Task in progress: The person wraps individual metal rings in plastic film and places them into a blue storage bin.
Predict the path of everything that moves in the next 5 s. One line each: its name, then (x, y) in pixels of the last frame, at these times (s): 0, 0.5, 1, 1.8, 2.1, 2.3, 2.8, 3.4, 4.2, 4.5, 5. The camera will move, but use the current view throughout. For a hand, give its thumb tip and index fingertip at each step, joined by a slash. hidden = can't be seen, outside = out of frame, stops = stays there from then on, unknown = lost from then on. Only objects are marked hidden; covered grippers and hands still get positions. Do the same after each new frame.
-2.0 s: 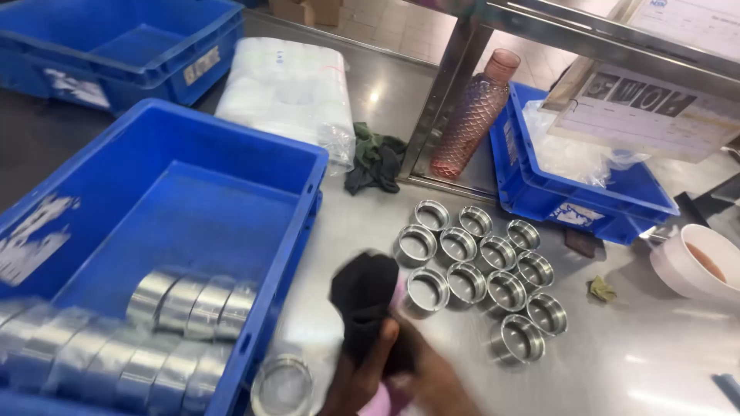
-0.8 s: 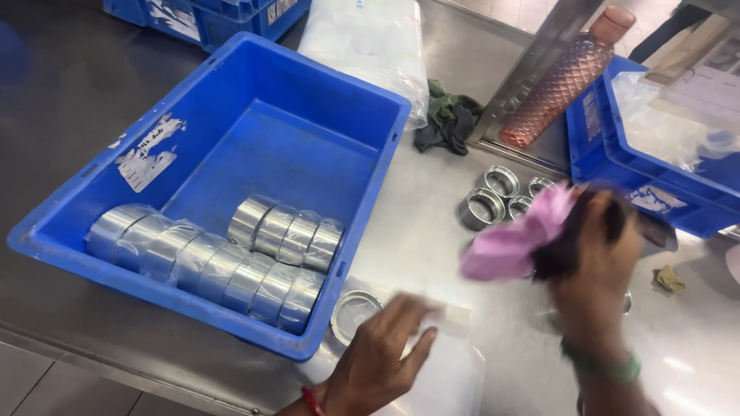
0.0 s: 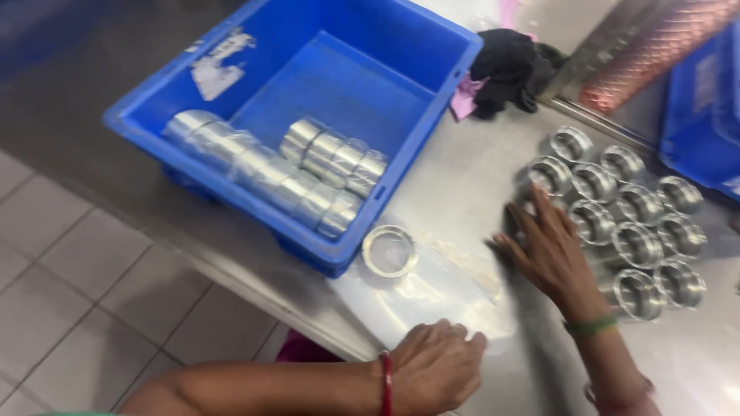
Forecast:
metal ring: (530, 217) (589, 359) (496, 386) (524, 368) (536, 362) (539, 319) (440, 191) stops
metal ring: (545, 177) (545, 177) (545, 177) (545, 177) (545, 177) (545, 177) (521, 168) (566, 346) (523, 360) (516, 357) (553, 338)
left hand: (470, 372)/(463, 355) (483, 371)/(472, 351) (474, 351)/(462, 343) (474, 376)/(484, 346) (522, 407)/(506, 347) (489, 412)/(504, 344) (461, 372)/(447, 368) (466, 358)/(447, 349) (514, 400)/(537, 334) (482, 361)/(492, 343) outside/(485, 372)
right hand: (497, 237)/(515, 203) (547, 359)/(577, 319) (486, 370)/(511, 349) (519, 398)/(521, 401) (498, 393)/(521, 360) (529, 319)/(550, 312) (488, 178)/(511, 157) (541, 355)/(559, 310) (504, 391)/(518, 367) (500, 394)/(498, 380) (573, 318)/(582, 311)

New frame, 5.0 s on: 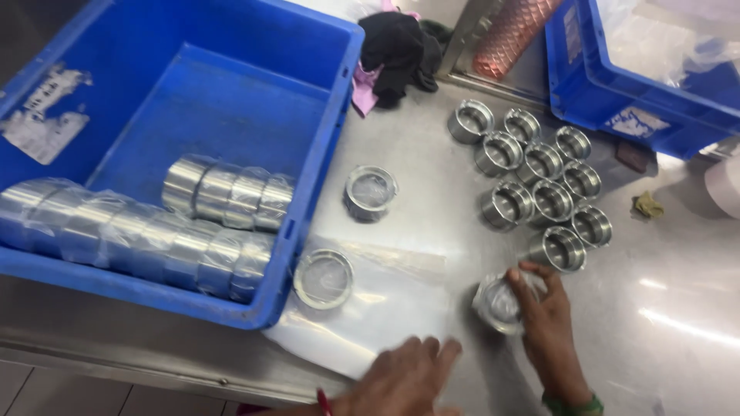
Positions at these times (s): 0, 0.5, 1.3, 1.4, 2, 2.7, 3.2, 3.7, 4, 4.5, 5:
metal ring: (501, 303) (416, 194) stops
metal ring: (509, 205) (501, 191) (453, 340) (451, 347) (464, 324) (473, 227) (382, 157) stops
metal ring: (471, 121) (471, 121) (471, 121) (471, 121) (471, 121) (471, 121) (467, 124) (501, 305) (453, 355) (461, 338) (468, 323)
left hand: (455, 406)/(451, 352) (423, 356)/(426, 356) (429, 319)/(413, 316) (451, 328)/(431, 320) (451, 336)/(443, 307) (441, 375)/(437, 363) (428, 347)/(418, 351) (437, 364)/(420, 358) (426, 335)/(413, 339) (512, 363)/(495, 358) (447, 346)/(444, 314)
right hand: (516, 275)/(522, 266) (470, 191)/(488, 172) (471, 308)/(474, 297) (458, 319)/(458, 299) (471, 345)/(469, 333) (476, 212)/(480, 209) (441, 141)/(458, 105) (473, 316)/(489, 267) (452, 362)/(453, 309) (446, 353)/(460, 333) (472, 359)/(460, 356)

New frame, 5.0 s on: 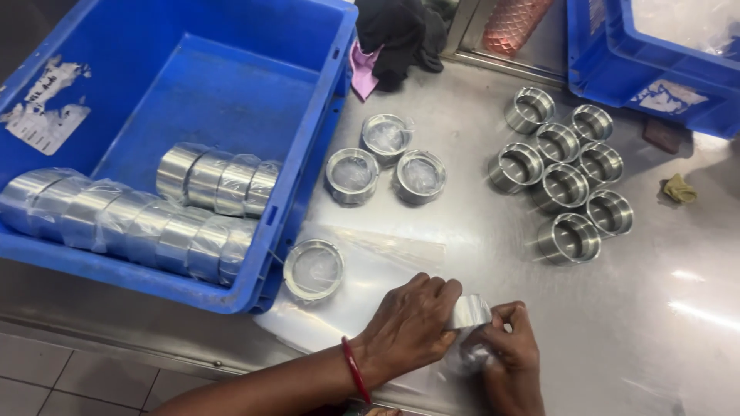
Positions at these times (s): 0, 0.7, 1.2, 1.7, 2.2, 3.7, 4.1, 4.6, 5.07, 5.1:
metal ring: (468, 313) (491, 175) (422, 143) stops
metal ring: (516, 168) (508, 175) (505, 178) (475, 346) (386, 312) (458, 183) stops
metal ring: (570, 239) (570, 239) (570, 239) (570, 239) (570, 239) (566, 247) (572, 318) (430, 346) (465, 364) (456, 368)
left hand: (448, 336)/(446, 304) (447, 373)/(444, 358) (428, 371)/(409, 360) (428, 329)/(420, 333) (504, 361)/(497, 332) (409, 366)/(404, 359) (421, 362)/(404, 345) (413, 327)/(396, 325) (485, 381)/(489, 339) (479, 379)/(482, 330)
right hand: (476, 350)/(463, 347) (505, 161)/(509, 162) (478, 183)/(496, 164) (475, 357)/(492, 291) (452, 361)/(462, 328) (489, 194)/(500, 190) (535, 321)/(574, 287) (446, 318)/(448, 302) (467, 364)/(475, 344) (472, 369)/(480, 346)

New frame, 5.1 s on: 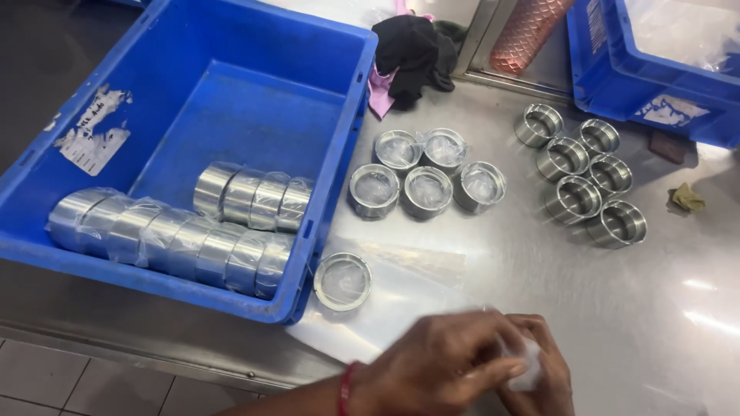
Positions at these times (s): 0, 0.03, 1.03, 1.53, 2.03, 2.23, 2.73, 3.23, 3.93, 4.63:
metal ring: (491, 347) (482, 351) (523, 275) (457, 219) stops
metal ring: (575, 199) (575, 199) (575, 199) (558, 196) (568, 313) (485, 344) (420, 322) (494, 330) (550, 155) (483, 135)
metal ring: (563, 158) (563, 158) (563, 158) (563, 158) (556, 262) (554, 264) (554, 264) (554, 264) (554, 264) (545, 288)
left hand: (509, 368)/(510, 328) (502, 367)/(503, 320) (479, 386)/(479, 360) (444, 364)/(447, 349) (454, 350)/(443, 337) (448, 328)/(444, 330) (536, 343)/(514, 341) (467, 339)/(473, 315) (470, 361)/(472, 341) (449, 346)/(429, 331)
right hand: (487, 358)/(494, 339) (491, 363)/(498, 341) (528, 248)/(533, 247) (524, 197)/(557, 166) (526, 315)/(570, 276) (478, 352)/(484, 297) (480, 339)/(506, 302) (492, 359)/(491, 344) (558, 139)/(566, 145) (514, 306)/(536, 259)

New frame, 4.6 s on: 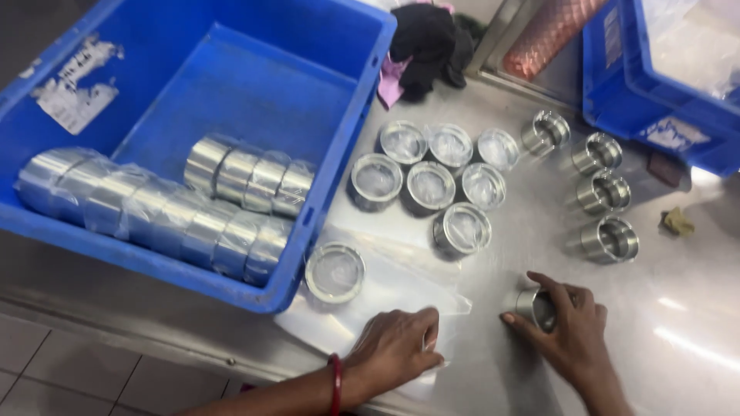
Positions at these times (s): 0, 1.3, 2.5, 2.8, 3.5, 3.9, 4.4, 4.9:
metal ring: (536, 309) (460, 340) (512, 191) stops
metal ring: (545, 133) (545, 133) (541, 115) (549, 157) (476, 357) (480, 351) (485, 345) (502, 351)
left hand: (440, 360)/(421, 344) (431, 364)/(437, 324) unknown
right hand: (504, 323)/(529, 278) (474, 366)/(480, 348) (515, 120)/(526, 115) (536, 156)/(538, 141) (471, 364)/(481, 304) (469, 345)/(480, 305) (484, 365)/(499, 341) (482, 385)/(500, 342)

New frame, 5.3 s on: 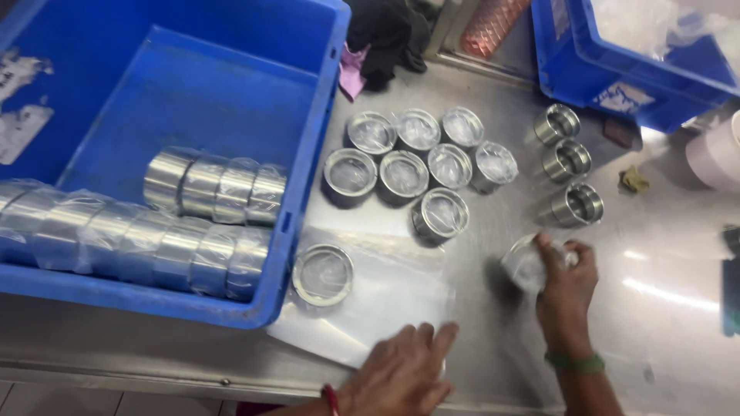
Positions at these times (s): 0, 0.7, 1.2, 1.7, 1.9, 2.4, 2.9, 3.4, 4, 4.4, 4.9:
metal ring: (532, 263) (491, 134) stops
metal ring: (567, 161) (545, 155) (523, 229) (444, 335) (440, 321) (456, 333) (481, 326) (530, 206) (519, 169) stops
metal ring: (577, 206) (577, 246) (577, 273) (552, 303) (552, 303) (552, 303) (552, 303) (552, 303) (535, 302) (454, 341) (385, 317)
left hand: (447, 382)/(447, 323) (421, 349)/(406, 340) (419, 333)/(406, 331) (413, 313)/(400, 316) (444, 325)/(424, 315) (427, 360)/(444, 292) (482, 365)/(458, 314) (429, 365)/(432, 334) (408, 345)/(398, 345) (412, 324)/(406, 331) (500, 338)/(483, 324)
right hand: (543, 238)/(559, 240) (527, 144)/(544, 136) (495, 241)/(522, 201) (443, 351)/(440, 306) (458, 306)/(463, 294) (465, 354)/(471, 334) (458, 366)/(468, 319) (534, 188)/(531, 197) (514, 319)/(535, 278) (451, 356)/(445, 298) (434, 339)/(450, 307)

